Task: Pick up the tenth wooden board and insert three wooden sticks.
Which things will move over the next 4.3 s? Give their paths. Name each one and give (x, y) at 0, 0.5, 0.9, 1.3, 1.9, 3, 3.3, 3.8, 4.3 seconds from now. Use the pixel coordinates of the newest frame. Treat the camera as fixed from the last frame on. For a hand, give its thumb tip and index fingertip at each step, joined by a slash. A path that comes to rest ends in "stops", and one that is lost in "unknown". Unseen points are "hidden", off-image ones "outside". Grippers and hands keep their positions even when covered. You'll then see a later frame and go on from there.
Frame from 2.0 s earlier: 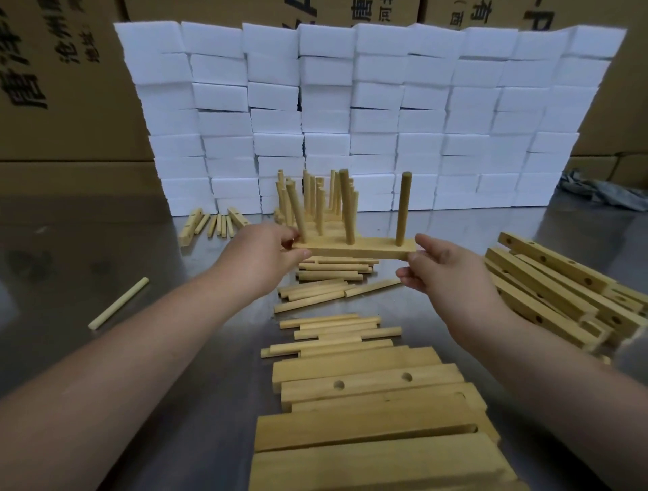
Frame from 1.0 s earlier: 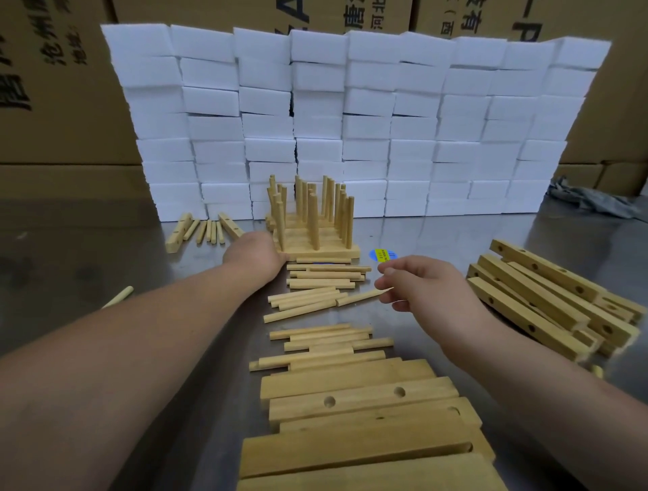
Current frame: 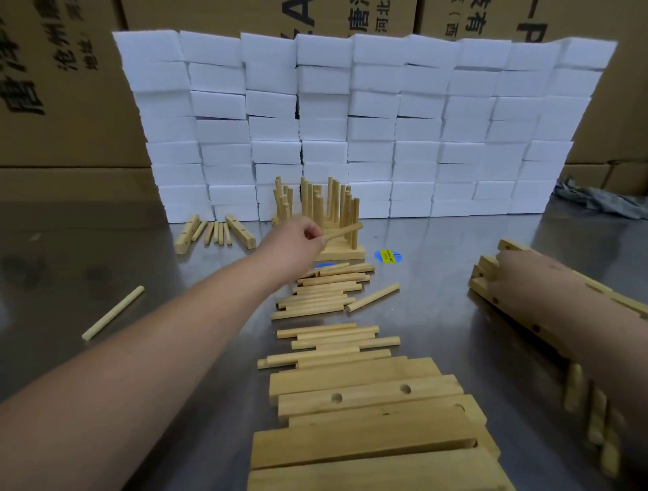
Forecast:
wooden board with holes: (490, 266) (454, 233) (442, 249) (437, 265) (444, 269) (433, 280) (415, 273) (446, 202) (446, 214)
round wooden stick: (337, 234) (339, 220) (340, 199) (331, 209) (338, 203) (335, 222) (331, 212) (389, 146) (397, 152)
left hand: (327, 232)/(326, 237) (338, 206)/(360, 206) (338, 187)/(364, 199) (337, 194)/(355, 198) (348, 195)/(357, 187) (353, 200)/(345, 240) (343, 188)/(339, 219) (312, 238)/(314, 249) (309, 299)/(303, 308)
right hand: (494, 271)/(502, 274) (449, 199)/(425, 197) (422, 212)/(387, 207) (401, 213)/(369, 201) (405, 216)/(372, 198) (401, 214)/(383, 211) (384, 229)/(360, 221) (445, 200)/(429, 211) (446, 210)/(429, 214)

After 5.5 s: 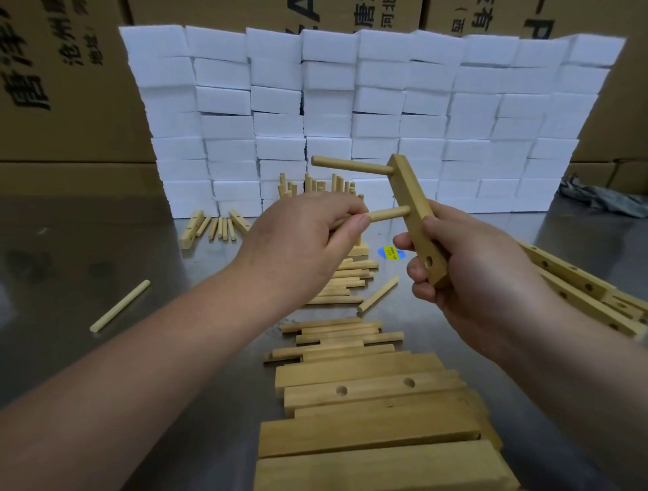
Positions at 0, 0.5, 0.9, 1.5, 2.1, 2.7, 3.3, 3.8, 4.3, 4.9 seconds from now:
wooden board with holes: (419, 219) (411, 216) (406, 216) (450, 213) (447, 214) (440, 212) (445, 204) (447, 204) (451, 208) (388, 236)
round wooden stick: (352, 165) (336, 170) (334, 177) (400, 161) (398, 161) (383, 159) (384, 150) (381, 147) (396, 154) (353, 139)
round wooden stick: (373, 217) (363, 215) (368, 223) (400, 196) (399, 196) (388, 200) (390, 197) (388, 202) (401, 191) (398, 159)
round wooden stick: (321, 324) (321, 324) (321, 324) (321, 324) (328, 303) (403, 259) (413, 257) (413, 268) (405, 242) (467, 193)
left hand: (364, 211)/(370, 220) (367, 208)/(356, 224) (366, 210)/(363, 245) (339, 272)/(327, 295) (367, 279)/(356, 287) (402, 258)/(409, 254) (406, 256)/(412, 255) (416, 262)/(441, 264) (363, 164)/(367, 218) (365, 207)/(386, 225)
right hand: (418, 218)/(399, 201) (409, 213)/(387, 190) (408, 221)/(389, 197) (451, 211)/(442, 198) (450, 215)/(446, 196) (443, 213)/(435, 195) (444, 208)/(433, 180) (450, 207)/(436, 174) (453, 209)/(439, 194) (395, 229)/(351, 239)

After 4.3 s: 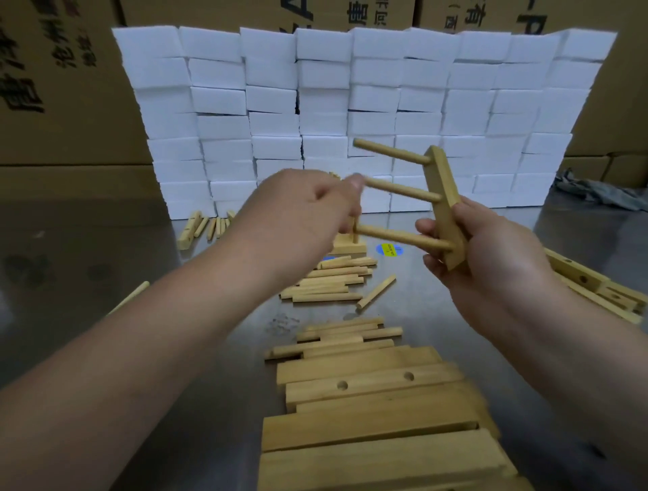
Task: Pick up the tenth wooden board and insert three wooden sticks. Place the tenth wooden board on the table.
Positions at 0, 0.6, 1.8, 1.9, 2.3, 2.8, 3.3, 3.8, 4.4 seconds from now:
wooden board with holes: (447, 205) (386, 231) (394, 217) (387, 224) (358, 229) (357, 233) stops
round wooden stick: (392, 152) (348, 138) (386, 179) (378, 192) (352, 192) (348, 193) (349, 192) (349, 193) (344, 193)
round wooden stick: (397, 188) (393, 158) (405, 184) (395, 194) (363, 197) (356, 197) stops
round wooden stick: (402, 238) (462, 188) (426, 191) (411, 197) (371, 205) (357, 213) stops
left hand: (359, 162)/(364, 215) (362, 205)/(383, 222) (279, 253)/(289, 269) (279, 254)/(289, 271) (285, 257)/(290, 276) (288, 262)/(297, 276) stops
right hand: (449, 205)/(435, 190) (392, 226)/(349, 237) (418, 228)/(418, 237) (413, 232)/(415, 239) (361, 234)/(374, 242) (372, 238)/(370, 239) (369, 233)/(366, 230) (361, 228)/(356, 222) (365, 228)/(353, 218)

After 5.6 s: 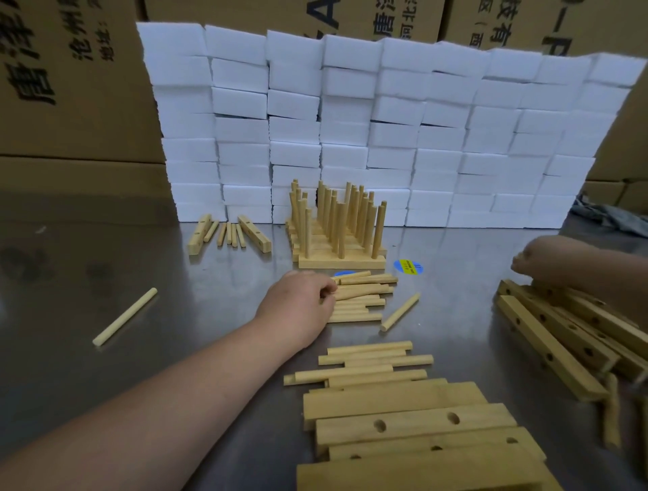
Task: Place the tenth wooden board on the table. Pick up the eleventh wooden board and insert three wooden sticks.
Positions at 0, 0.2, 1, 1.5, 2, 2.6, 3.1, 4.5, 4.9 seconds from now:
wooden board with holes: (542, 278) (484, 221) (603, 308) (603, 308) (603, 308) hidden hidden hidden hidden
wooden board with holes: (392, 399) (392, 399) (392, 399) (381, 401) (381, 402) (442, 280) (436, 298) (446, 286) (447, 286)
round wooden stick: hidden hidden hidden hidden hidden (324, 354) (338, 345) (375, 221) (374, 219)
left hand: (332, 288)/(338, 281) (332, 287)/(341, 280) (329, 287)/(341, 281) (330, 288)/(343, 280) (327, 278)/(341, 271) (361, 293)/(349, 313) (345, 348)/(351, 346) (378, 226)/(374, 221) (381, 220)/(372, 221)
right hand: (517, 258)/(533, 273) (460, 224)/(473, 234) (366, 387)/(345, 354) (339, 425)/(335, 384) (338, 428)/(337, 395) (429, 220)/(405, 217) (420, 248)/(401, 251) (418, 224)/(404, 190) (415, 225)/(401, 195)

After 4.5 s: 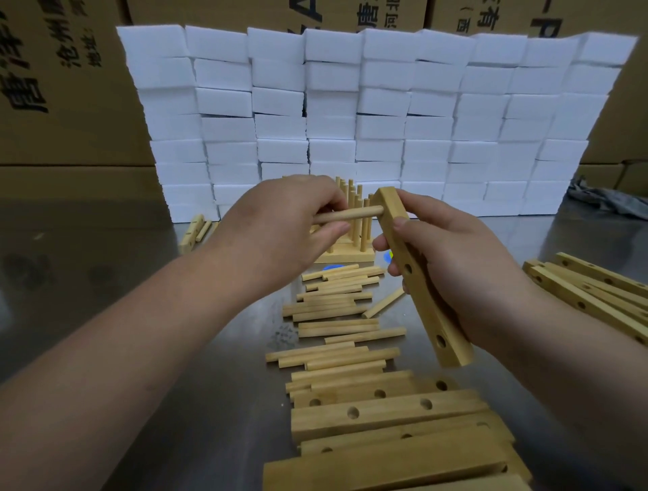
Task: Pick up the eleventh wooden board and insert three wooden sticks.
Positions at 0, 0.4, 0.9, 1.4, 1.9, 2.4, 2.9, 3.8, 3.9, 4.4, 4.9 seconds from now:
wooden board with holes: (420, 275) (418, 275) (417, 284) (382, 242) (423, 204) (427, 218) (401, 222) (401, 218) (400, 218) (398, 220) (417, 218)
round wooden stick: (347, 214) (344, 212) (357, 224) (328, 198) (365, 159) (376, 164) (336, 174) (326, 174) (325, 175) (326, 175) (357, 173)
round wooden stick: (310, 350) (310, 350) (310, 350) (310, 350) (310, 350) (359, 346) (356, 222) (357, 218) (357, 219) (360, 227) (364, 220)
left hand: (349, 219)/(346, 213) (350, 213)/(343, 214) (356, 215)/(363, 238) (327, 185)/(324, 216) (322, 186)/(304, 147) (367, 352)/(351, 346) (349, 215)/(350, 234) (351, 212)/(355, 214) (352, 213)/(353, 219) (354, 214)/(350, 246) (332, 188)/(334, 208)
right hand: (390, 215)/(374, 182) (385, 216)/(368, 186) (382, 227)/(362, 186) (380, 225)/(355, 219) (425, 210)/(409, 204) (425, 223)/(416, 216) (403, 229)/(389, 195) (402, 213)/(383, 193) (401, 214)/(381, 192) (400, 221)/(379, 199) (421, 222)/(408, 193)

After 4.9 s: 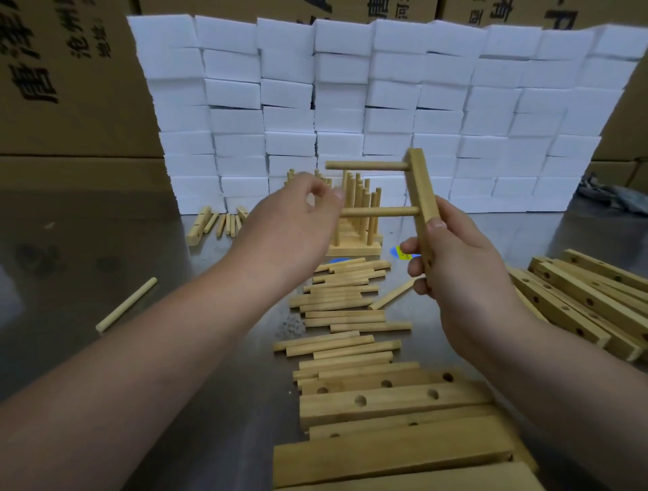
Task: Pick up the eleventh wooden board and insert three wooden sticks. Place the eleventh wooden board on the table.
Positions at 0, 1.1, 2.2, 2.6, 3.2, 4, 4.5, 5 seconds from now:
wooden board with holes: (426, 211) (434, 214) (437, 209) (438, 199) (442, 197) (387, 228) (332, 202) (400, 190)
round wooden stick: (367, 165) (383, 159) (385, 153) (379, 141) (376, 138) (348, 131) (293, 118) (387, 122)
round wooden stick: (375, 212) (387, 199) (386, 196) (384, 190) (381, 199) (389, 152) (343, 136) (425, 139)
round wooden stick: (317, 340) (377, 251) (402, 251) (408, 251) (412, 264) (445, 185) (400, 161) (468, 165)
left hand: (342, 179)/(343, 200) (390, 245)/(393, 248) (395, 255)/(411, 241) (402, 251)/(417, 248) (412, 251)/(412, 281) (373, 209)/(398, 229) (325, 181)/(344, 195) (323, 242)/(328, 266)
right hand: (430, 214)/(418, 186) (439, 216)/(431, 209) (441, 213)/(428, 199) (440, 204)/(425, 187) (445, 209)/(426, 187) (390, 227)/(354, 231) (384, 209)/(381, 211) (433, 210)/(431, 215)

